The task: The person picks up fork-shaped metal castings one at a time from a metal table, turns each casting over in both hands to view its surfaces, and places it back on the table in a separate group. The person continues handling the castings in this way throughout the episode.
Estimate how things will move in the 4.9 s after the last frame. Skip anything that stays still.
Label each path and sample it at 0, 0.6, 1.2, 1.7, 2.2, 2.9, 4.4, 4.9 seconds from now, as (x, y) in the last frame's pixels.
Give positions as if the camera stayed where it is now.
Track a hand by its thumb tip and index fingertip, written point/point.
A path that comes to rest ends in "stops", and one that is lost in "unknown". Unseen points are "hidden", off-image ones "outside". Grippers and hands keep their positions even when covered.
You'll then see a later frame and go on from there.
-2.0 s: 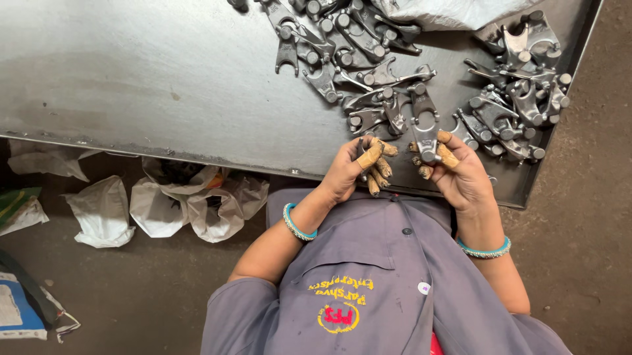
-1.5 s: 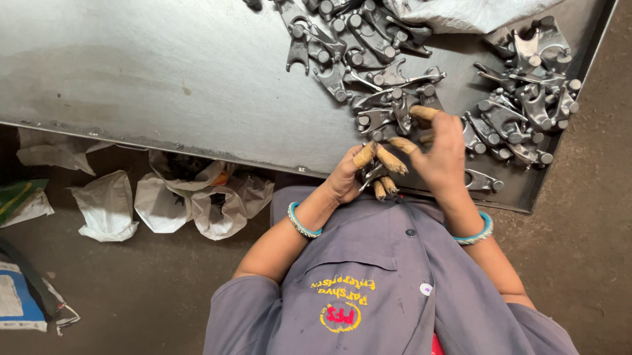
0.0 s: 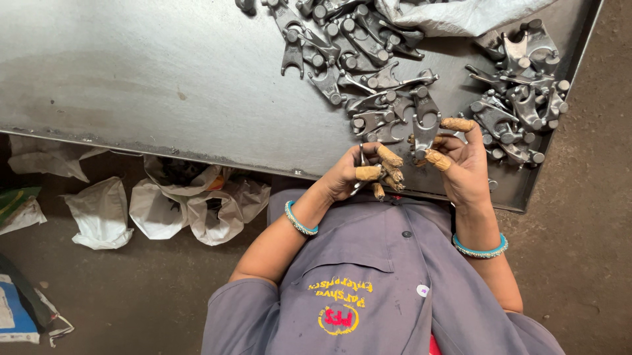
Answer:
bunch of forked metal castings: (363, 174) (367, 171) (367, 169) (372, 166) (378, 168) stops
shiny forked metal casting: (424, 136) (537, 86) (548, 89) stops
forked metal casting: (426, 104) (426, 104) (437, 109) (433, 133) hidden hidden hidden hidden
forked metal casting: (419, 80) (419, 80) (419, 80) (419, 80) (423, 82) (437, 118) hidden hidden
forked metal casting: (400, 108) (400, 108) (400, 108) (400, 108) (400, 108) (400, 108) (402, 97) (457, 125)
left hand: (381, 171)/(395, 158) (383, 170)/(398, 159) (383, 169)/(398, 157) (383, 157)/(405, 137) (376, 152)/(392, 154) (377, 155)/(408, 139) (366, 153)/(400, 151) (364, 153)/(405, 148)
right hand: (431, 155)/(448, 124) (540, 110)/(545, 99) (418, 114)/(434, 99) (450, 135)/(444, 111) (429, 92)/(435, 63) (465, 117)/(448, 113) (393, 106)/(405, 87) (463, 131)/(461, 109)

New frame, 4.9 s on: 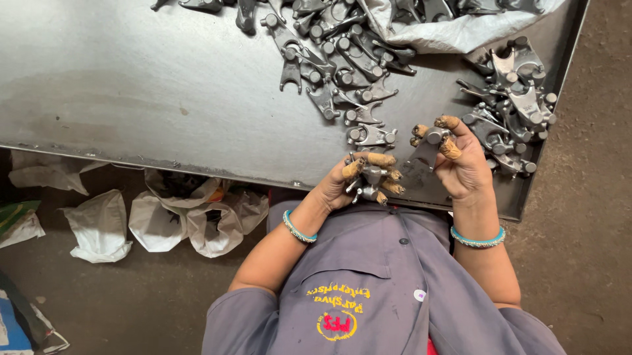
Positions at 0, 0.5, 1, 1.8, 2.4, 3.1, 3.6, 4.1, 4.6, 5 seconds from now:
bunch of forked metal castings: (369, 178) (366, 181) (356, 196) (352, 186) (361, 184) (373, 73) hidden hidden hidden hidden
forked metal casting: (434, 141) (382, 172) hidden hidden hidden hidden hidden hidden hidden hidden
forked metal casting: (373, 136) (373, 136) (375, 138) (512, 123) hidden hidden hidden hidden hidden hidden
left hand: (353, 165)/(393, 159) (352, 164)/(389, 156) (346, 175)/(388, 175) (330, 148)/(367, 152) (341, 154)/(373, 154) (341, 36)/(377, 27) outside (349, 13)/outside (342, 76)/(342, 41) (346, 100)/(348, 79)
right hand: (446, 143)/(444, 122) (402, 150)/(406, 137) (381, 149)/(393, 134) (503, 140)/(522, 137) (401, 173)/(387, 168) (416, 126)/(429, 121) (381, 163)/(397, 133) (438, 188)/(442, 184) (393, 94)/(392, 64) (401, 133)/(399, 119)

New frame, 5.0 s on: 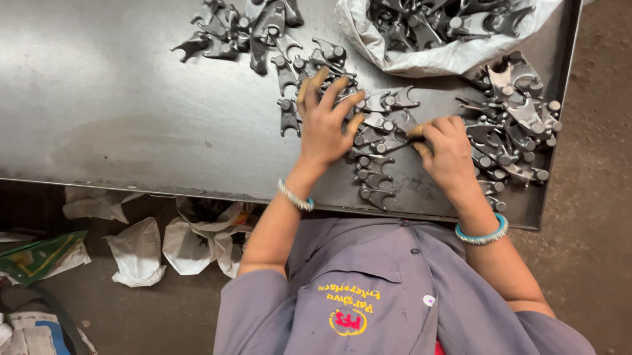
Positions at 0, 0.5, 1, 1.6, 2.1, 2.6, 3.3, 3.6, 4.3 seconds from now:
forked metal casting: (403, 132) (411, 144) (435, 159) (430, 161) hidden hidden hidden hidden hidden
bunch of forked metal castings: hidden hidden hidden hidden (358, 182) (357, 183) (367, 189) (373, 196) (371, 194)
forked metal casting: hidden hidden (402, 129) (402, 129) (394, 124) (418, 153) (413, 167) (407, 169) (397, 179)
left hand: (360, 119)/(360, 100) (383, 201)/(382, 154) (388, 187)/(388, 144) (400, 177)/(390, 137) (345, 152)/(379, 162) (346, 155)/(376, 163) (385, 182)/(393, 175) (383, 176)/(397, 172) (376, 166)/(393, 172)
right hand: (416, 145)/(413, 132) (412, 161)/(425, 139) (453, 161)/(448, 158) (455, 162)/(445, 161) (411, 142)/(401, 129) (420, 160)/(421, 145) (431, 164)/(426, 140) (412, 161)/(421, 146) (412, 173)/(415, 161)

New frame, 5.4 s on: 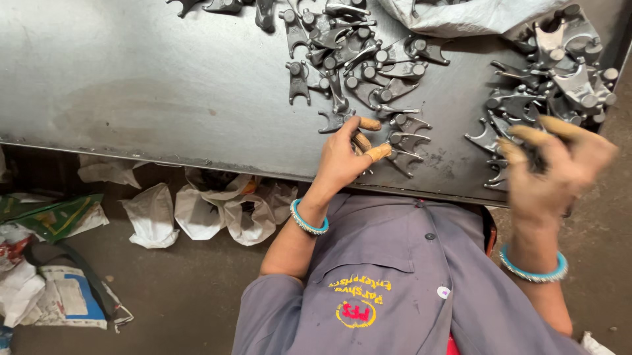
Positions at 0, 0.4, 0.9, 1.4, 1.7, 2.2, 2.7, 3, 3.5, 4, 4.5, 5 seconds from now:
bunch of forked metal castings: (359, 153) (363, 158) (389, 154) (395, 159) (390, 156) (388, 160) (370, 160) (372, 159) (376, 156) (367, 159) (329, 163) (354, 166)
forked metal casting: (411, 124) (411, 124) (411, 124) (440, 141) (459, 126) (449, 128) hidden hidden hidden hidden hidden hidden
forked metal casting: (397, 111) (397, 111) (397, 111) (397, 111) (397, 111) (397, 111) (404, 107) (430, 109) (435, 102) (412, 136) (432, 126) (430, 121)
forked metal casting: (336, 121) (336, 121) (336, 121) (336, 121) (336, 121) (336, 121) (336, 121) (336, 121) (336, 121) (336, 121) (341, 118) (370, 118)
left hand: (389, 150)/(376, 130) (390, 163)/(376, 130) (404, 164)/(399, 121) (402, 164)/(403, 124) (403, 165)/(387, 126) (405, 135)/(407, 128) (365, 130)/(392, 141) (369, 135)/(394, 138) (385, 145)/(399, 123) (372, 133)/(386, 122) (350, 157)/(338, 120) (379, 166)/(370, 131)
right hand: (497, 151)/(510, 136) (420, 136)/(399, 118) (466, 163)/(469, 154) (458, 143)/(441, 125) (458, 137)/(469, 118) (471, 133)/(454, 126) (425, 107)/(425, 98) (456, 100)/(466, 82) (444, 97)/(446, 81) (410, 133)/(414, 118) (436, 111)/(450, 104) (433, 134)/(439, 107)

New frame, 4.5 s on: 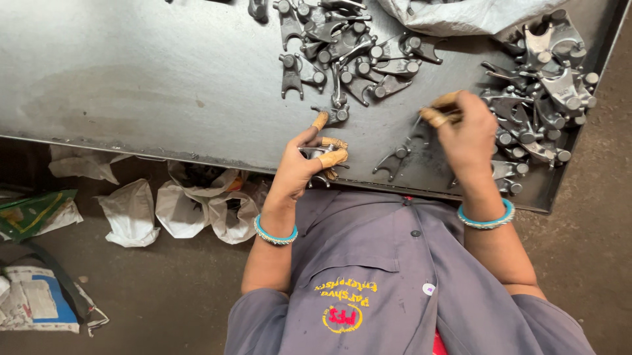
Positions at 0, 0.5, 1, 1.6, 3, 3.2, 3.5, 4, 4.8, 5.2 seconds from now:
bunch of forked metal castings: (318, 161) (343, 164) (375, 158) (376, 169) (397, 8) hidden hidden hidden hidden hidden
forked metal casting: (421, 126) (419, 121) (445, 126) (401, 144) hidden hidden hidden hidden hidden hidden
forked metal casting: (332, 115) (360, 116) (399, 117) (396, 118) (468, 29) hidden hidden hidden hidden hidden
forked metal casting: hidden hidden hidden hidden hidden hidden (394, 66) (399, 108) (408, 145) (409, 134)
left hand: (340, 155)/(327, 117) (368, 165)/(360, 129) (396, 163)/(395, 135) (364, 128)/(400, 139) outside outside (383, 45)/(377, 19) (379, 91)/(386, 63) (390, 146)/(384, 123) (382, 135)/(381, 122)
right hand: (425, 111)/(439, 105) (422, 134)/(428, 108) (463, 131)/(466, 122) (421, 150)/(423, 141) (490, 25)/(494, 15) outside (426, 66)/(403, 41) (415, 117)/(411, 98) (431, 147)/(438, 124) (426, 139)/(416, 130)

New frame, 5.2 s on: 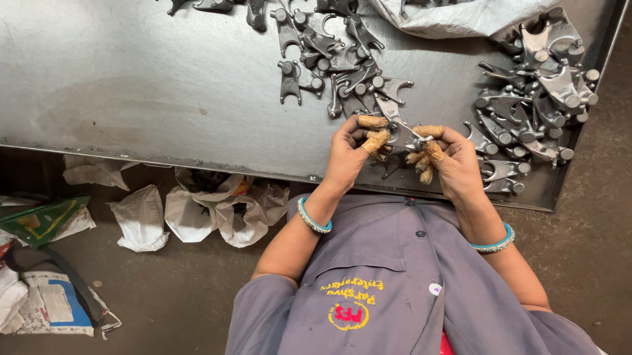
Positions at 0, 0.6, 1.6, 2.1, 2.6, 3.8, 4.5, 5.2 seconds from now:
dark forked metal casting: (395, 163) (395, 163) (395, 163) (395, 163) (395, 163) (395, 163) (395, 163) (414, 149)
forked metal casting: (410, 135) (346, 139) hidden hidden hidden hidden hidden hidden
forked metal casting: (389, 108) (390, 111) (398, 136) (349, 137) hidden hidden hidden hidden
forked metal casting: (392, 88) (392, 88) (392, 88) (389, 88) (425, 120) hidden hidden hidden
forked metal casting: hidden hidden hidden (390, 125) (390, 125) (414, 118) (374, 134) hidden
bunch of forked metal castings: hidden hidden (375, 147) (347, 150) (360, 140) (351, 143) (359, 144) (349, 143)
left hand: (383, 137)/(382, 124) (362, 130)/(359, 116) (375, 131)/(381, 123) (335, 118)/(354, 113) (347, 117)/(367, 115) (337, 119)/(366, 119) (352, 122)/(376, 114) (341, 130)/(359, 117)
right hand: (427, 140)/(417, 132) (390, 134)/(399, 109) (419, 141)/(419, 131) (385, 103)/(389, 77) (441, 122)/(433, 99) (422, 113)/(424, 99) (411, 143)/(423, 120) (425, 156)/(432, 140)

